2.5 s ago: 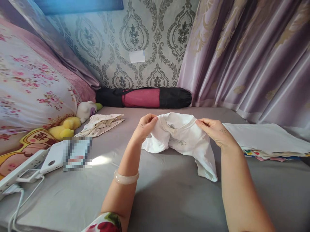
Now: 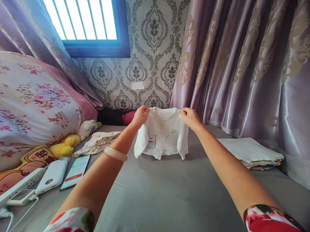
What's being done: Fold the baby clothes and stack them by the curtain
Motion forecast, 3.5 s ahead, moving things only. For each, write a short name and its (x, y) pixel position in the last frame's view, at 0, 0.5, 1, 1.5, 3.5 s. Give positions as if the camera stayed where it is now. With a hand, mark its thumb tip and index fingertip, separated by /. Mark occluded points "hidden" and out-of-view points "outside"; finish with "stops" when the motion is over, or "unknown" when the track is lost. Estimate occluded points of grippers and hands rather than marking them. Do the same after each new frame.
white baby shirt with bear print: (163, 133) (162, 133) (158, 177) (158, 178) (157, 161)
left hand: (150, 109)/(150, 111) (145, 113)/(147, 112) (142, 124)/(143, 126) (151, 145)/(149, 146) unknown
right hand: (180, 111)/(179, 113) (180, 113)/(179, 116) (174, 126)/(175, 129) (169, 146)/(168, 148) (184, 146)/(185, 150)

